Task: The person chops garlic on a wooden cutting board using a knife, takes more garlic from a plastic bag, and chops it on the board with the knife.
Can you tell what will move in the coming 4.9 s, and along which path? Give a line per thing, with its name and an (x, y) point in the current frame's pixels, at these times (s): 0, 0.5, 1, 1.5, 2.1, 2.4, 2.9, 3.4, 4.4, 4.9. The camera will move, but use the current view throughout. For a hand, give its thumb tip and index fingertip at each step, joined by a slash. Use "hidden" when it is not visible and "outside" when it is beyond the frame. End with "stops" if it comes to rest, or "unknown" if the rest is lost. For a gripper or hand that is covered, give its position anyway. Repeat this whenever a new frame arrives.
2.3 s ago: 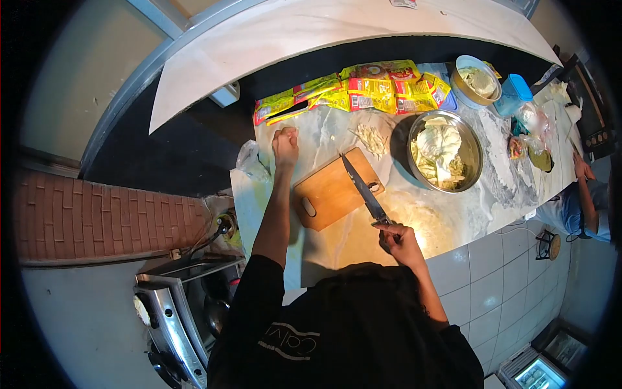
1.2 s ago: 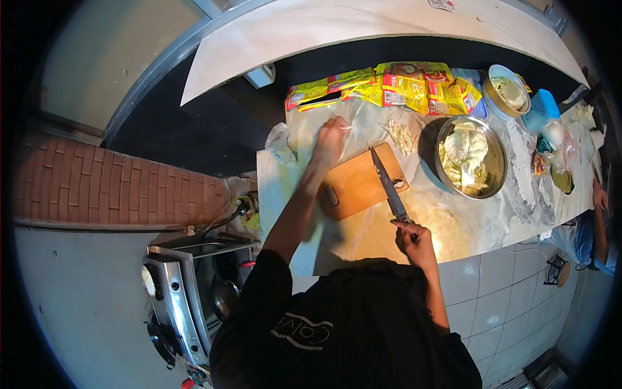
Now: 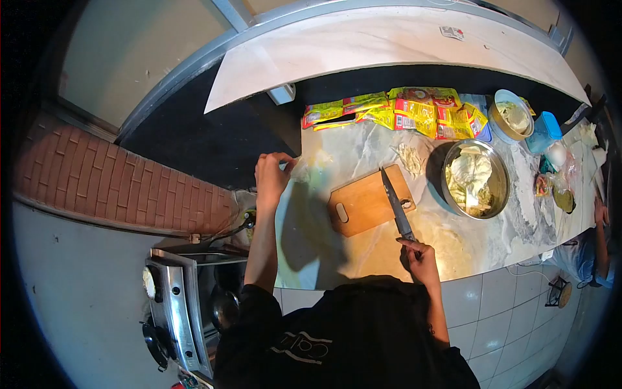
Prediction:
large kitchen knife: (396, 206) (395, 204) (383, 192) (368, 183) (359, 184) stops
small clear plastic bag: (299, 170) (302, 175) (302, 181) (301, 181) (292, 172) (289, 174) (287, 177) (290, 180) (277, 182) (278, 181)
pale garlic scraps: hidden hidden hidden hidden hidden hidden (308, 182) (298, 172) hidden hidden
left hand: (292, 162)/(288, 163) (295, 173)/(291, 167) (301, 190)/(298, 179) (292, 180)/(290, 176) (278, 175)/(276, 171) (272, 179)/(273, 173) (276, 184)/(274, 173) (279, 184)/(274, 170) (266, 184)/(262, 171) (268, 183)/(264, 169)
right hand: (409, 250)/(401, 242) (406, 248)/(399, 239) (400, 243)/(391, 218) (384, 215)/(385, 194) (323, 208)/(321, 197) (322, 203)/(320, 191) (319, 186)/(315, 181) (289, 173)/(283, 168) (317, 192)/(312, 190) (314, 203)/(309, 198)

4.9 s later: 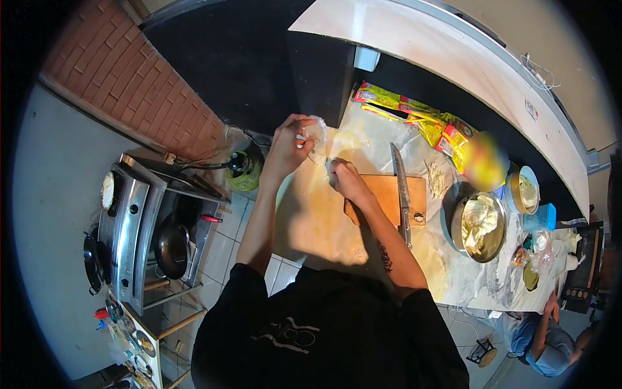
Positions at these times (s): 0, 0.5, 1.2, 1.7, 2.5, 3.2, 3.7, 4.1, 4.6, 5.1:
large kitchen knife: (402, 194) (402, 194) (402, 194) (402, 194) (433, 216) (440, 224) (433, 224) (422, 219) stops
small clear plastic bag: (317, 139) (317, 139) (328, 149) (346, 127) (356, 115) stops
thin pale garlic strip: hidden hidden hidden hidden hidden (432, 173) (418, 171) (403, 195) (414, 192) (414, 192)
left hand: (314, 137)/(316, 121) (315, 137)/(316, 121) (322, 135)/(330, 123) (350, 121)/(355, 110) (418, 165)/(426, 157) (426, 168)/(432, 167) (413, 178)/(417, 169) (386, 201)/(390, 194) (406, 199)/(413, 191) (408, 196)/(416, 192)
right hand: (336, 177)/(333, 170) (329, 178)/(327, 174) (338, 135)/(338, 129) (412, 178)/(417, 171) (424, 249)/(428, 251) (426, 251)/(424, 263) (418, 251)/(413, 256) (410, 251)/(409, 250) stops

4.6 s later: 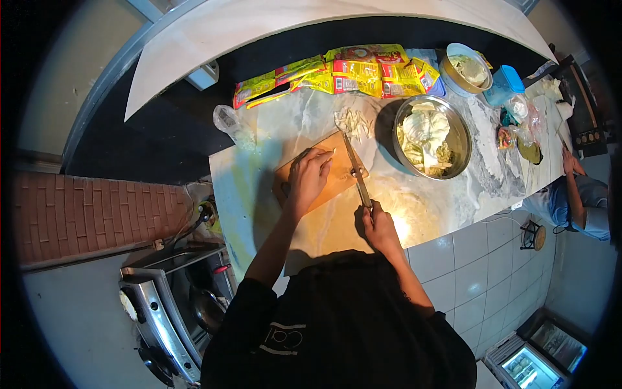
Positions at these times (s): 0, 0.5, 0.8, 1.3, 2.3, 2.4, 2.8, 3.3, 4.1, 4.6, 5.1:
large kitchen knife: (358, 174) (357, 173) (356, 178) (356, 179) (357, 176) (357, 176) (357, 177) (358, 176) (350, 174) (350, 174) (345, 168)
left hand: (328, 165)/(331, 153) (328, 162)/(332, 153) (324, 160)/(332, 153) (322, 165)/(334, 157) (330, 179)/(336, 159) (331, 179)/(336, 158) (330, 176)/(334, 156) (331, 172)/(335, 157) (329, 174)/(334, 158) stops
right hand: (365, 211)/(369, 209) (366, 211)/(371, 207) (365, 215)/(371, 215) (364, 217)/(368, 208) (366, 213)/(370, 212) (366, 213)/(370, 212) (366, 213)/(371, 213) (367, 214)/(371, 213) (366, 203)/(375, 199) (371, 200)/(375, 199) (362, 201)/(369, 199)

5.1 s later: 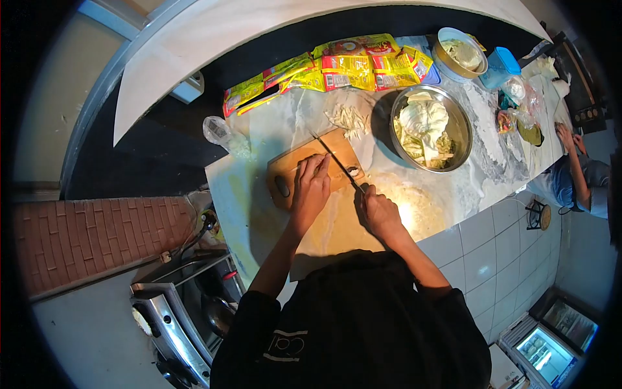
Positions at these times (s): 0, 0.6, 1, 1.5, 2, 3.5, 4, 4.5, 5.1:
large kitchen knife: (343, 168) (342, 168) (339, 172) (339, 166) (334, 169) (331, 166) (333, 164) (330, 164) (328, 166)
thin pale garlic strip: (328, 156) (328, 156) (328, 155) (325, 152) (322, 154) (318, 153) (318, 152) (315, 152) (309, 156)
left hand: (324, 175)/(328, 157) (323, 175)/(328, 157) (323, 175)/(327, 157) (320, 172)/(324, 154) (320, 172)/(323, 155) (313, 170)/(320, 154) (313, 170)/(318, 153) (313, 171)/(315, 153) (308, 174)/(313, 153)
right hand: (364, 201)/(371, 198) (360, 206)/(368, 201) (358, 209)/(364, 203) (355, 205)/(364, 202) (353, 205)/(359, 200) (347, 200)/(356, 196) (349, 205)/(357, 199) (345, 205)/(354, 199) (345, 202)/(352, 196)

